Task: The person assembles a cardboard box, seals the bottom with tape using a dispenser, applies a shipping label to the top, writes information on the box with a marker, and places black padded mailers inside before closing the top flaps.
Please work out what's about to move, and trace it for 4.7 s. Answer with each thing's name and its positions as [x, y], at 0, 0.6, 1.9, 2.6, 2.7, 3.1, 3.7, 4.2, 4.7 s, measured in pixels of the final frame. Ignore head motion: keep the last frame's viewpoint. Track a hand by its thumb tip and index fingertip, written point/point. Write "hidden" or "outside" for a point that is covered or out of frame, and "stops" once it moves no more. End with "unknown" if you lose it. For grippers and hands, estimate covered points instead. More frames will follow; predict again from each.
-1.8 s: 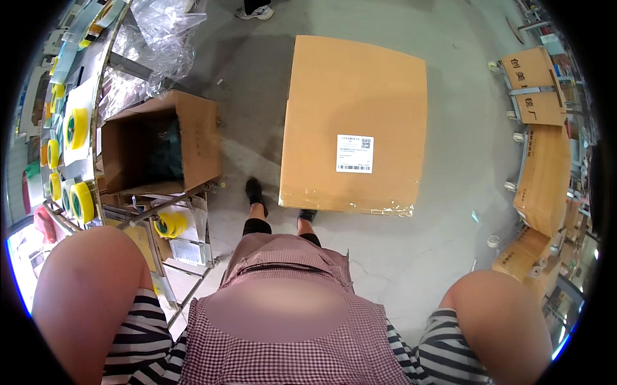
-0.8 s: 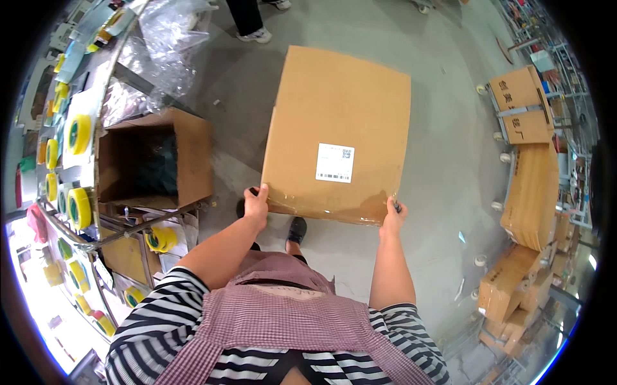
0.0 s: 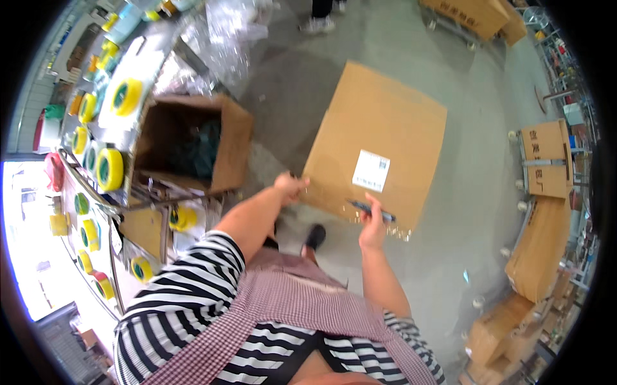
large cardboard box with shipping label: [378, 151] [378, 155] [379, 163] [376, 146] [378, 146] [380, 150] [375, 158] [376, 169] [377, 169]
black marker: [372, 211] [328, 208] [361, 216] [358, 214] [359, 212] [361, 213] [361, 221] [356, 218] [354, 220]
right hand: [377, 204]/[368, 196] [323, 208]/[325, 203] [358, 213]/[359, 209] [354, 209]/[356, 207] [356, 207]/[358, 205] [358, 209]/[360, 206] [354, 217]/[358, 215] [352, 213]/[355, 212] [349, 214]/[354, 212]

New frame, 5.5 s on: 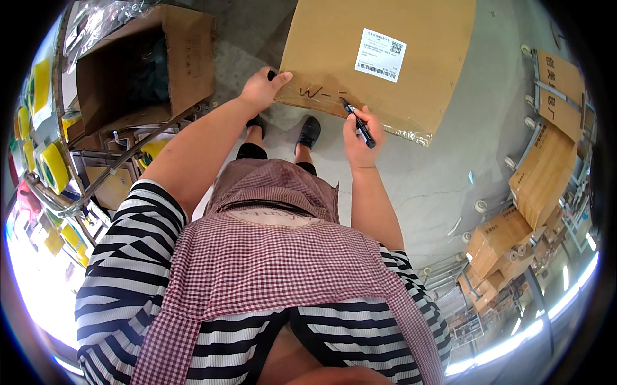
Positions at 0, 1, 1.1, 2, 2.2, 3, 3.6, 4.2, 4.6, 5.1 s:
black marker: [359, 123] [367, 127] [369, 126] [382, 128] [384, 131] [389, 133] [391, 135] [397, 131] [397, 131] [400, 135]
right hand: [351, 116]/[357, 114] [359, 121]/[363, 119] [361, 120]/[365, 118] [376, 120]/[380, 119] [376, 122]/[379, 122] [384, 122]/[387, 121] [386, 124]/[387, 125] [391, 123]/[394, 122] [390, 123]/[394, 122] [395, 125]/[397, 126]

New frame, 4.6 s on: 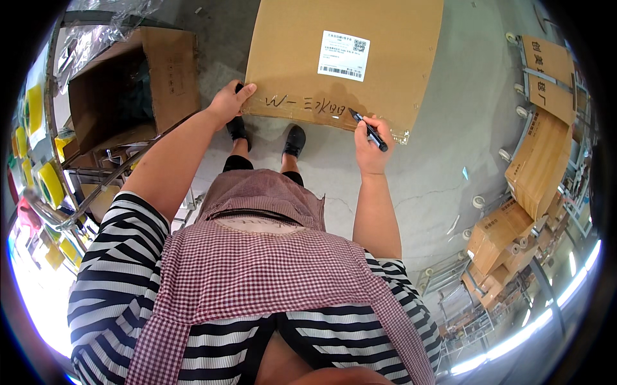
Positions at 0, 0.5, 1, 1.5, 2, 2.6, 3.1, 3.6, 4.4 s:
black marker: [369, 130] [372, 134] [378, 130] [377, 134] [379, 137] [391, 139] [388, 144] [398, 141] [409, 147]
right hand: [361, 123]/[365, 122] [366, 124]/[369, 125] [372, 121]/[374, 122] [371, 125]/[373, 126] [373, 127]/[374, 130] [386, 130]/[388, 129] [383, 134]/[384, 134] [393, 133]/[394, 134] [406, 139]/[406, 140]

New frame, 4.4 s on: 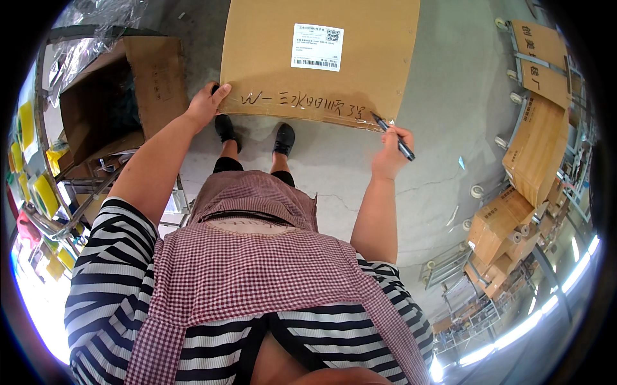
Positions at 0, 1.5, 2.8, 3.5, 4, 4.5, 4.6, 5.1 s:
large cardboard box with shipping label: [319, 46] [314, 29] [310, 30] [323, 24] [320, 35] [322, 34] [321, 32] [326, 28]
black marker: [393, 137] [398, 162] [395, 177] [417, 125] [408, 128] [415, 144] [416, 149] [424, 137]
black marker cap: [215, 89] hidden hidden [213, 97] [208, 99] [208, 99] [209, 100] [214, 106]
left hand: [229, 86]/[224, 90] [241, 101]/[237, 99] [240, 104]/[228, 102] [230, 98]/[222, 99] [225, 99]/[218, 101] [225, 98]/[217, 100] [226, 98]/[216, 102] [229, 104]/[221, 107]
right hand: [389, 128]/[389, 129] [437, 117]/[431, 125] [435, 117]/[431, 123] [401, 111]/[404, 107] [394, 116]/[396, 115] [400, 132]/[401, 134] [401, 134]/[402, 136] [408, 115]/[407, 117]

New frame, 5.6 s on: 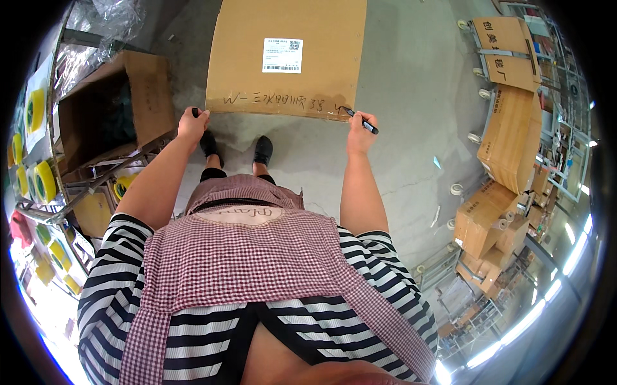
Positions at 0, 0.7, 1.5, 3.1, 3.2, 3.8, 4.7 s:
large cardboard box with shipping label: [286, 48] [289, 46] [266, 58] [270, 25] [270, 25] [285, 9] [331, 39]
black marker: [362, 121] [365, 127] [309, 146] [40, 212] [40, 212] [40, 212] hidden
black marker cap: [196, 113] [198, 110] [246, 153] hidden hidden hidden hidden
left hand: [208, 112]/[202, 115] [210, 109]/[205, 113] [253, 165]/[261, 148] [57, 164]/[52, 155] [62, 161]/[57, 150] [93, 155]/[95, 142] outside
right hand: [357, 114]/[357, 115] [358, 120]/[358, 122] [286, 156]/[285, 153] [244, 93]/[252, 87] [241, 87]/[250, 81] outside [350, 82]/[365, 91]

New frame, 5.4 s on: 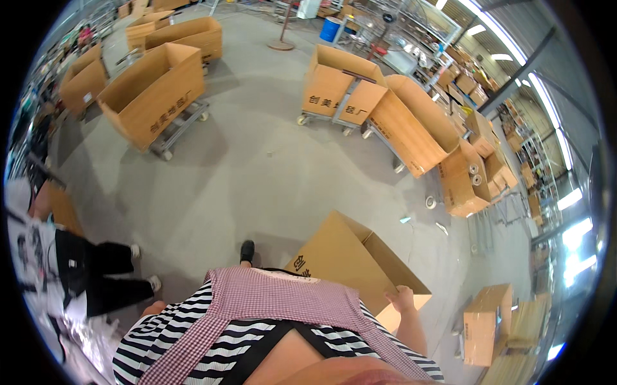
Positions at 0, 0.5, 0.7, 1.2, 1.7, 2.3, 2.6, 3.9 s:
large cardboard box with shipping label: [357, 269] [395, 195] [402, 181] [403, 156] [409, 137] [405, 143] [405, 144] [383, 125]
wheeled cart with carton of black mailers: [342, 89] [342, 89] [342, 89] [342, 89] [343, 89] [325, 99] [314, 107] [289, 141]
left hand: [170, 307]/[166, 308] [279, 132]/[277, 128] [310, 142]/[309, 137] [335, 109]/[335, 105] [360, 84]/[359, 83] [338, 99]/[335, 90] [323, 111]/[322, 101] [324, 143]/[326, 134]
right hand: [386, 295]/[392, 295] [407, 242]/[414, 247] [412, 223]/[418, 227] [416, 192]/[421, 195] [423, 169]/[429, 172] [424, 175]/[429, 178] [427, 176]/[432, 178] [401, 143]/[404, 145]

